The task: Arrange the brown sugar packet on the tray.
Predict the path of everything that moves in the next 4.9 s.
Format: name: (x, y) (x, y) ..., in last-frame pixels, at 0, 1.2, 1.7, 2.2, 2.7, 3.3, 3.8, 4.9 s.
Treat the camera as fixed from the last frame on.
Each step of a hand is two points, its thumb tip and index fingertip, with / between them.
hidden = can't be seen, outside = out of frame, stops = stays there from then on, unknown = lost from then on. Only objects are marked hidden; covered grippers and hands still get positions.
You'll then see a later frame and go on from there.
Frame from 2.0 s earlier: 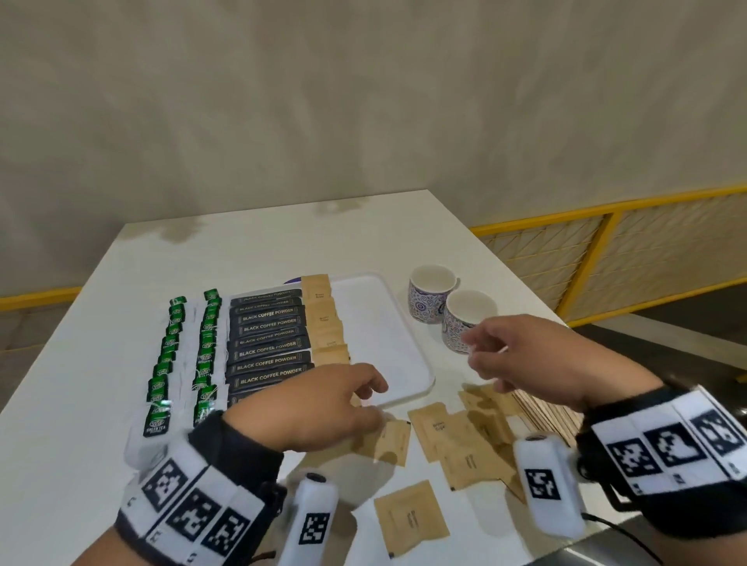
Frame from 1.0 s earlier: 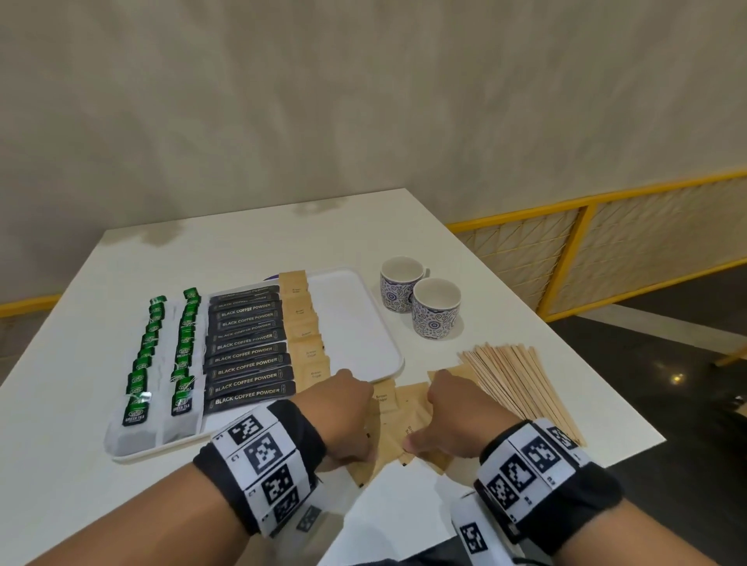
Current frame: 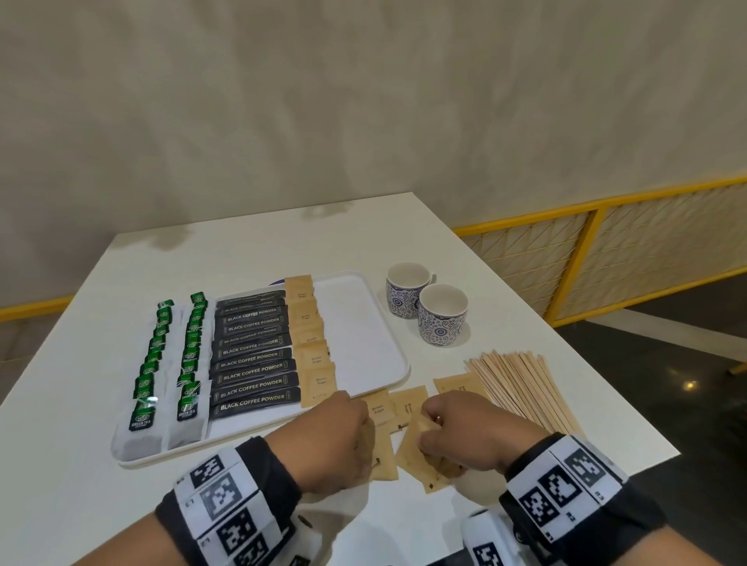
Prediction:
stack of brown sugar packets: (403, 443) (372, 393) (351, 376) (315, 365) (316, 361) (301, 382) (326, 423) (311, 384)
left hand: (363, 450)/(369, 436) (373, 397)/(363, 366) (342, 326)/(378, 354) (316, 351)/(327, 333) (322, 364)/(324, 327) (311, 387)/(317, 373) (326, 426)/(341, 412) (311, 386)/(316, 366)
right hand: (422, 437)/(431, 438) (400, 397)/(394, 361) (356, 375)/(359, 343) (408, 405)/(399, 395) (423, 439)/(425, 423) (375, 412)/(378, 412) (381, 413)/(380, 418) (357, 453)/(361, 419)

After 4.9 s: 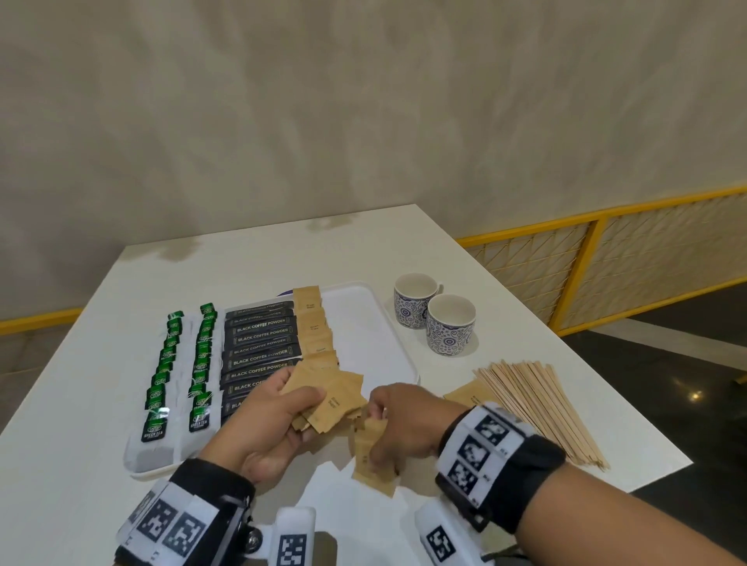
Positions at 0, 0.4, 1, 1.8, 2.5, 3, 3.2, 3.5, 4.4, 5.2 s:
stack of brown sugar packets: (324, 393) (350, 402) (334, 371) (287, 374) (260, 309) (267, 314) (269, 314) (273, 315) (263, 296) (250, 305)
brown sugar packet: (469, 394) (463, 397) (454, 401) (401, 408) (338, 289) (330, 291) (329, 289) (328, 290) hidden (319, 279)
brown sugar packet: hidden hidden hidden hidden hidden hidden hidden hidden (285, 316) (331, 305)
left hand: (324, 396)/(327, 376) (342, 360)/(369, 359) (328, 354)/(338, 332) (284, 358)/(294, 330) (255, 292)/(258, 277) (265, 294)/(265, 281) unknown
right hand: (370, 464)/(374, 428) (356, 408)/(370, 380) (467, 392)/(479, 401) (411, 420)/(401, 397) (352, 282)/(346, 274) (343, 284)/(330, 272) (341, 284)/(327, 273) (339, 287)/(326, 273) (282, 321)/(294, 296) (337, 315)/(341, 311)

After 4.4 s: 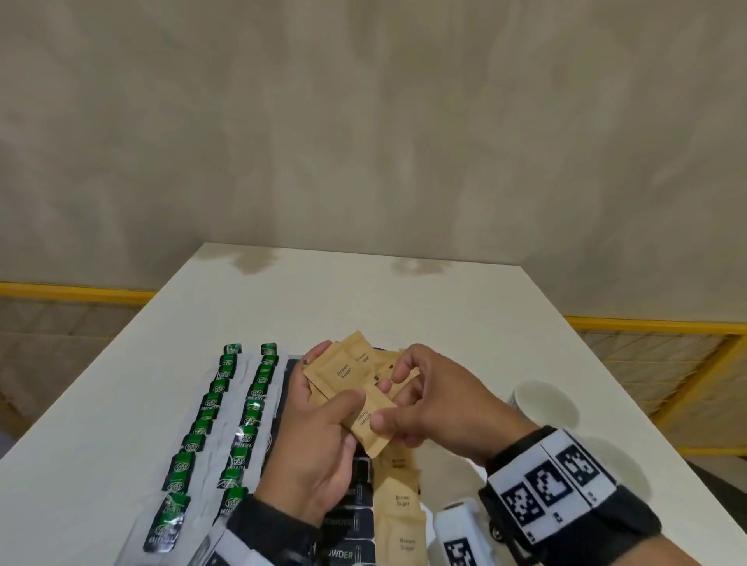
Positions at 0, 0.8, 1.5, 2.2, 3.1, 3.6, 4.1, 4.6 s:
stack of brown sugar packets: (347, 373) (328, 383) (323, 379) (334, 385) (348, 384) (347, 385) (321, 383) (328, 386)
brown sugar packet: (373, 420) (432, 409) (421, 378) (419, 382) hidden hidden (422, 379) (422, 379)
brown sugar packet: hidden hidden hidden hidden hidden (390, 396) (433, 405) (422, 403)
left hand: (362, 396)/(339, 341) (338, 380)/(324, 347) (331, 379)/(318, 343) (341, 385)/(330, 349) (386, 397)/(342, 353) (371, 383)/(347, 354) (330, 377)/(312, 349) (340, 380)/(323, 354)
right hand: (368, 426)/(389, 388) (434, 423)/(441, 418) (442, 381)/(419, 359) (432, 392)/(424, 351) (380, 380)/(387, 374) (399, 422)/(400, 388) (448, 424)/(450, 418) (431, 411)/(452, 414)

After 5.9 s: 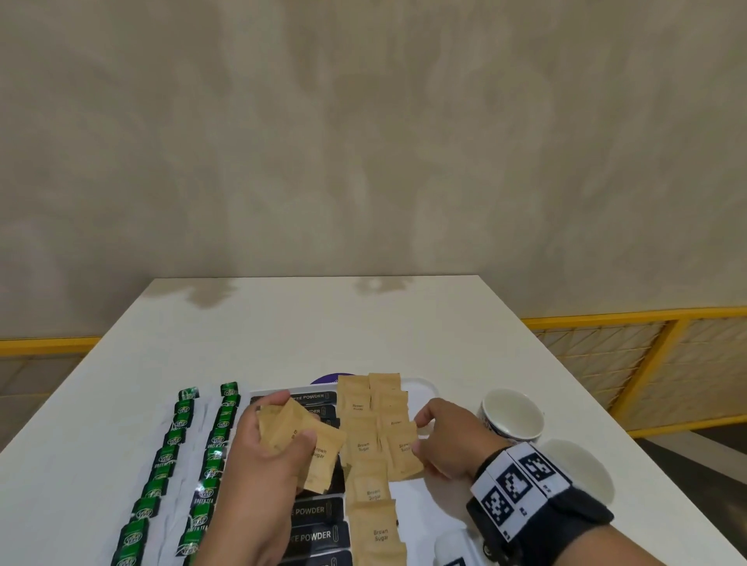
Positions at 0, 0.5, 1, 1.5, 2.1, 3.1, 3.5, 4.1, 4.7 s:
stack of brown sugar packets: (301, 441) (309, 445) (335, 437) (319, 438) (327, 438) (342, 452) (346, 460) (338, 458) (341, 454)
brown sugar packet: hidden hidden (385, 463) (450, 490) (415, 477) (411, 502) stops
brown sugar packet: hidden hidden hidden hidden hidden (384, 448) (413, 447) (419, 518) (420, 520)
left hand: (313, 431)/(298, 393) (324, 437)/(309, 396) (382, 452)/(348, 401) (330, 441)/(327, 404) (334, 446)/(330, 408) (364, 462)/(352, 427) (365, 451)/(367, 433) (346, 446)/(352, 431) (342, 456)/(349, 438)
right hand: (414, 441)/(414, 424) (422, 435)/(415, 420) (378, 466)/(384, 438) (451, 470)/(430, 436) (406, 474)/(403, 419) (402, 423)/(402, 435) (416, 453)/(422, 452) (415, 503)/(410, 477) (420, 503)/(420, 480)

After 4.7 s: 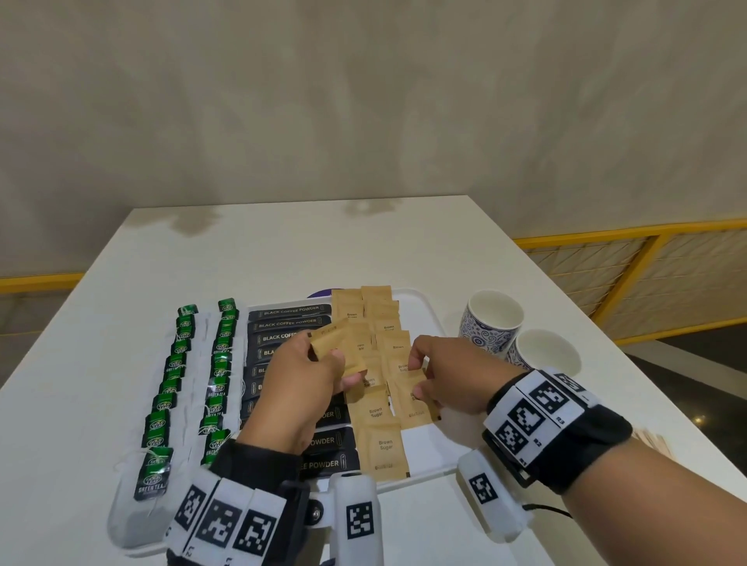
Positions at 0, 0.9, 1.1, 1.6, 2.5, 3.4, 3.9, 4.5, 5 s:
brown sugar packet: hidden (409, 397) (409, 404) (430, 434) (422, 440) stops
left hand: (340, 349)/(345, 334) (393, 387)/(405, 362) (402, 375)/(399, 337) (359, 346)/(368, 327) (357, 403)/(368, 403) (359, 395)/(367, 392) (353, 385)/(361, 384) (347, 377)/(351, 377) (351, 367)/(356, 361)
right hand: (411, 387)/(411, 368) (405, 363)/(407, 360) (409, 379)/(411, 356) (456, 433)/(456, 414) (429, 431)/(427, 398) (419, 349)/(414, 344) (403, 308)/(402, 312) (395, 291)/(396, 293) (398, 287)/(396, 287)

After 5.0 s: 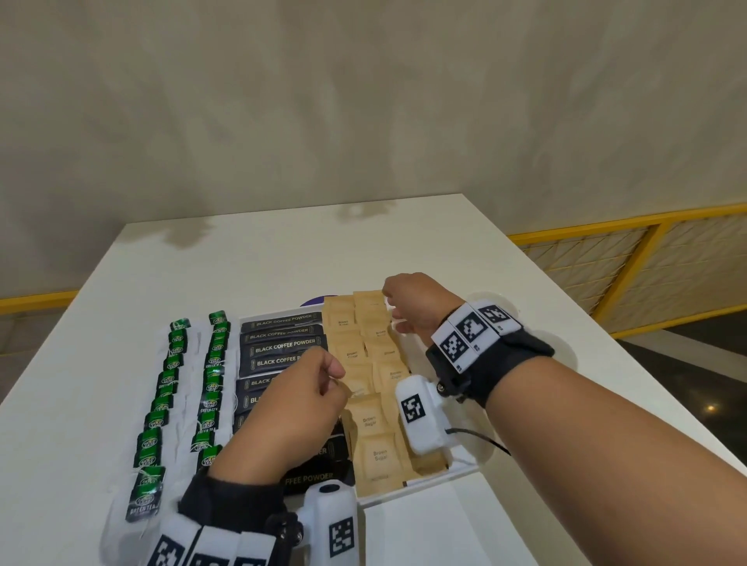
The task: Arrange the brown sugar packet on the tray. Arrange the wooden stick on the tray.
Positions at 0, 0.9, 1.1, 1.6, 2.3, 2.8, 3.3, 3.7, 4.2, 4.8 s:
bundle of wooden stir sticks: (651, 465) (651, 465) (639, 487) (580, 488) (580, 470) (613, 456) (541, 476) (480, 490) (441, 414) (473, 459)
left hand: (341, 378)/(347, 372) (486, 472)/(496, 455) (495, 476)/(503, 460) (462, 481)/(465, 464) (426, 474)/(433, 460) (428, 464)/(435, 450) (663, 560)/(582, 447) (508, 424)/(537, 480) (564, 437)/(528, 409) (582, 540)/(524, 533)
right hand: (390, 293)/(389, 292) (648, 516)/(706, 509) (623, 534)/(686, 502) (586, 516)/(603, 488) (587, 483)/(596, 487) (625, 469)/(618, 473) (540, 509)/(513, 505) (477, 515)/(476, 561) (496, 439)/(435, 423) (617, 561)/(555, 428)

